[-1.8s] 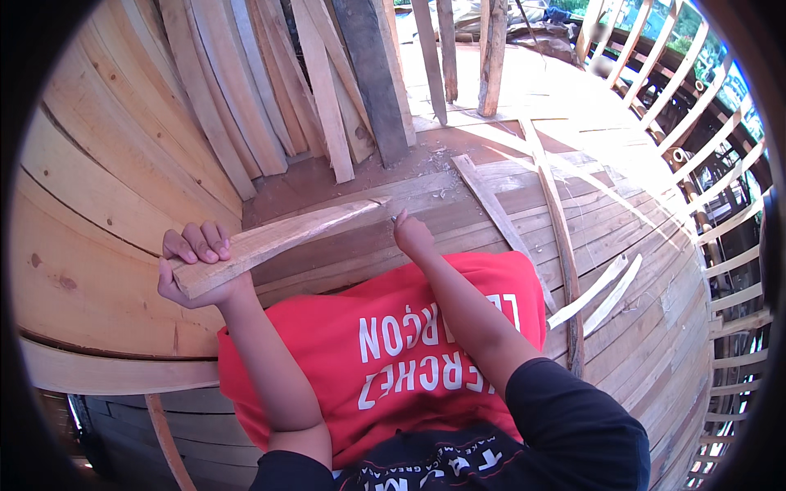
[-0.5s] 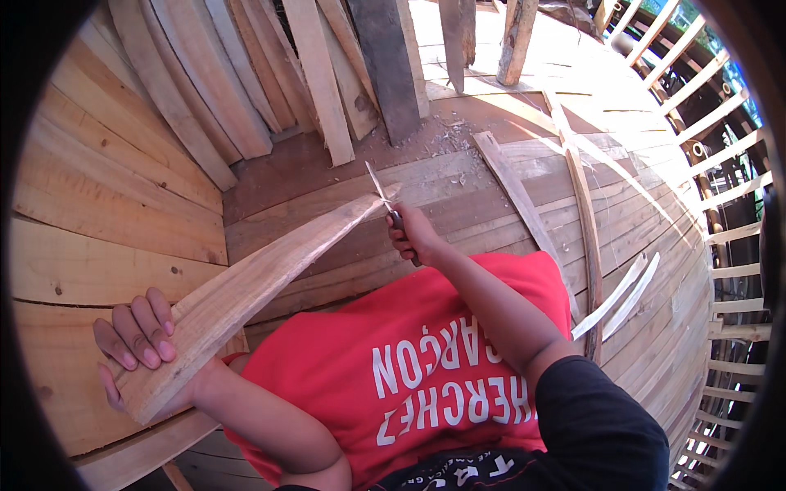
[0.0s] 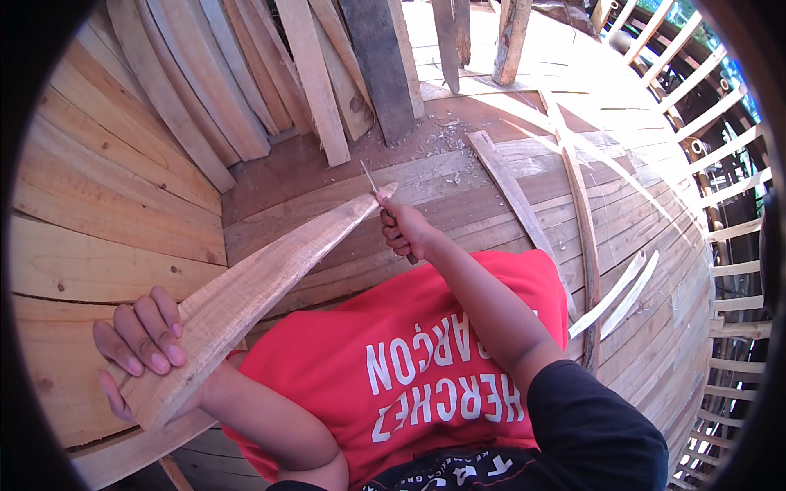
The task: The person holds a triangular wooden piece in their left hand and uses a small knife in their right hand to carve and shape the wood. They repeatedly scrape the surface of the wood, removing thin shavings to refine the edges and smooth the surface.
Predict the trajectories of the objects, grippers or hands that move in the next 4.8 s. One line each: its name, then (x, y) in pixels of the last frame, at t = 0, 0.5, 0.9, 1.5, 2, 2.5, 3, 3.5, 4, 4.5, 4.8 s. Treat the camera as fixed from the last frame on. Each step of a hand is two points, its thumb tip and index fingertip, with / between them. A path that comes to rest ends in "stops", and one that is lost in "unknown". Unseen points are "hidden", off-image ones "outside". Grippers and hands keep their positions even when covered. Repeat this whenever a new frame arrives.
tapered triangular wooden piece: (264, 277) (261, 282) (256, 288) (243, 281) (241, 287) (238, 292) (238, 300) (230, 325) (253, 322) (279, 273) (260, 294)
small carving knife: (386, 209) (390, 211) (391, 212) (387, 227) (444, 155) (373, 209) (352, 221) (392, 205) (393, 203) (410, 193) (401, 199)
left hand: (105, 375)/(135, 371) (104, 375)/(137, 372) (109, 384)/(140, 380) (101, 359)/(130, 353) (101, 362)/(134, 355) (108, 365)/(137, 357) (113, 365)/(144, 356) (116, 362)/(154, 351) (127, 380)/(166, 379) (148, 312)/(186, 315) (130, 334)/(167, 336)
right hand: (381, 193)/(397, 222) (386, 193)/(399, 222) (388, 195)/(402, 224) (390, 219)/(420, 229) (430, 165)/(429, 160) (374, 208)/(391, 229) (364, 223)/(380, 242) (392, 206)/(402, 229) (396, 201)/(411, 227) (411, 194)/(414, 220) (404, 199)/(406, 226)

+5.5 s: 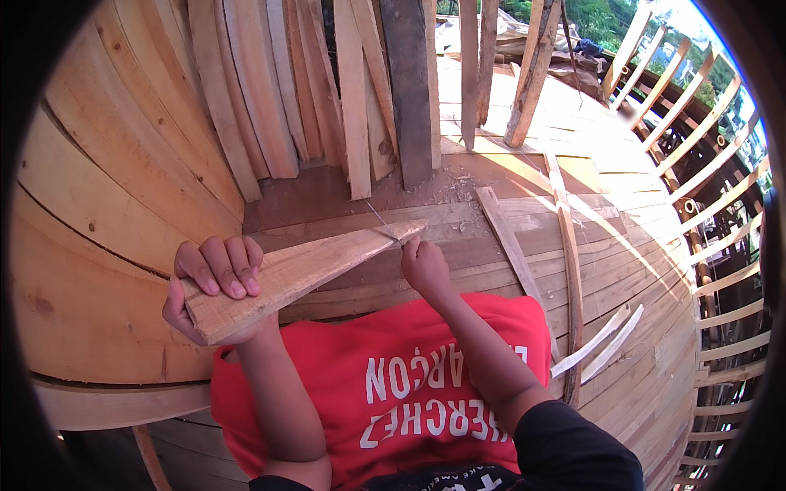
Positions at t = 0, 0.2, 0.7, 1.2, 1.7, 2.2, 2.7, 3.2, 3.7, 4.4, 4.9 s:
small carving knife: (400, 242) (421, 236) (411, 239) (423, 235) (422, 238) (425, 239) (399, 242) (410, 236) (419, 237) (422, 237) (415, 238)
left hand: (174, 282)/(211, 293) (175, 272)/(212, 284) (174, 275)/(210, 286) (173, 272)/(210, 283) (170, 275)/(208, 284) (173, 276)/(213, 285) (165, 273)/(201, 281) (176, 276)/(213, 285) (170, 278)/(208, 283) (171, 278)/(210, 282) (167, 272)/(201, 278)
right hand: (417, 240)/(418, 258) (430, 238)/(431, 252) (426, 238)/(425, 254) (430, 239)/(434, 247) (430, 234)/(432, 249) (428, 235)/(429, 253) (417, 235)/(416, 255) (426, 231)/(422, 250) (429, 237)/(429, 251) (431, 237)/(430, 247) (426, 235)/(422, 255)

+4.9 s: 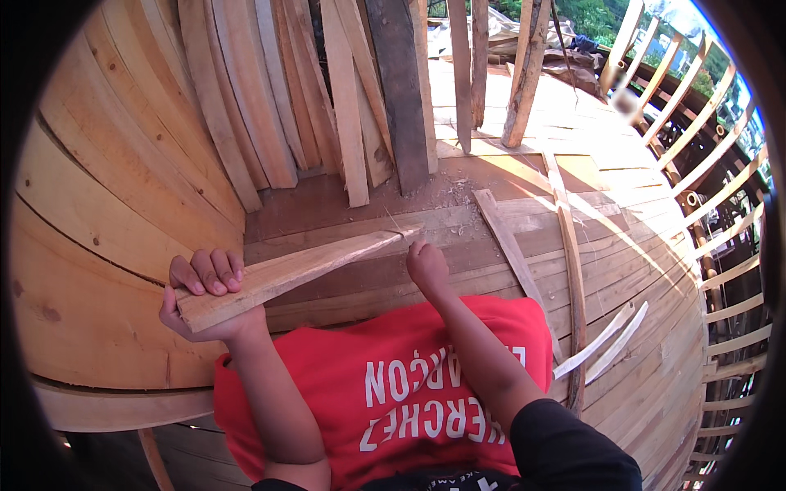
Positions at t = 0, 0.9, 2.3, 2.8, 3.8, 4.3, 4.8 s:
tapered triangular wooden piece: (301, 268) (331, 270) (367, 215) (357, 213) (363, 228) (374, 229) (364, 241)
small carving knife: (408, 244) (401, 244) (377, 222) (415, 227) (412, 231) (411, 228) (404, 233)
left hand: (165, 287)/(196, 292) (170, 294)/(203, 302) (205, 140)/(247, 166) (187, 163)/(222, 183) (188, 184)/(227, 205) (190, 178)/(234, 200) (185, 206)/(227, 222)
right hand: (419, 241)/(416, 260) (409, 243)/(407, 263) (398, 225)/(388, 242) (413, 227)/(408, 245) (409, 230)/(404, 246) (413, 232)/(408, 248) (408, 237)/(406, 252)

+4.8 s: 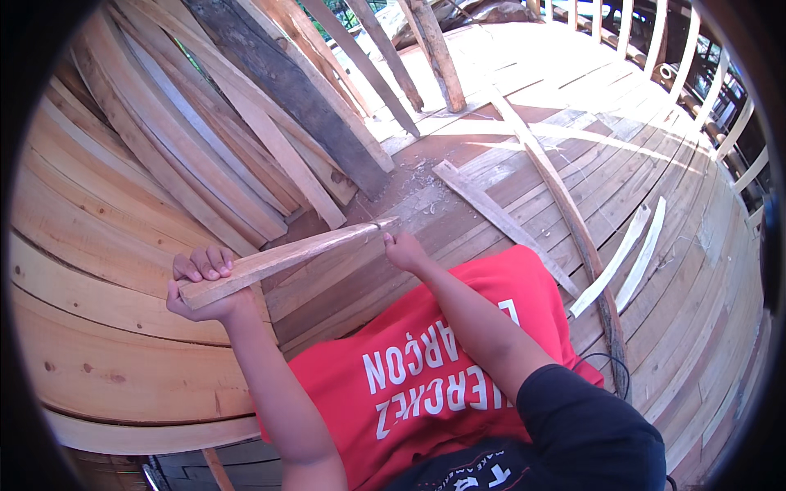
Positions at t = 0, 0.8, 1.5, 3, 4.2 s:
tapered triangular wooden piece: (290, 255) (278, 298) (263, 298) (278, 295) (285, 284)
small carving knife: (382, 231) (374, 243) (374, 249) (369, 250) (386, 236)
left hand: (170, 276)/(195, 277) (194, 343)/(218, 339) (188, 342)/(205, 340) (192, 343)/(208, 341) (201, 334)/(217, 333)

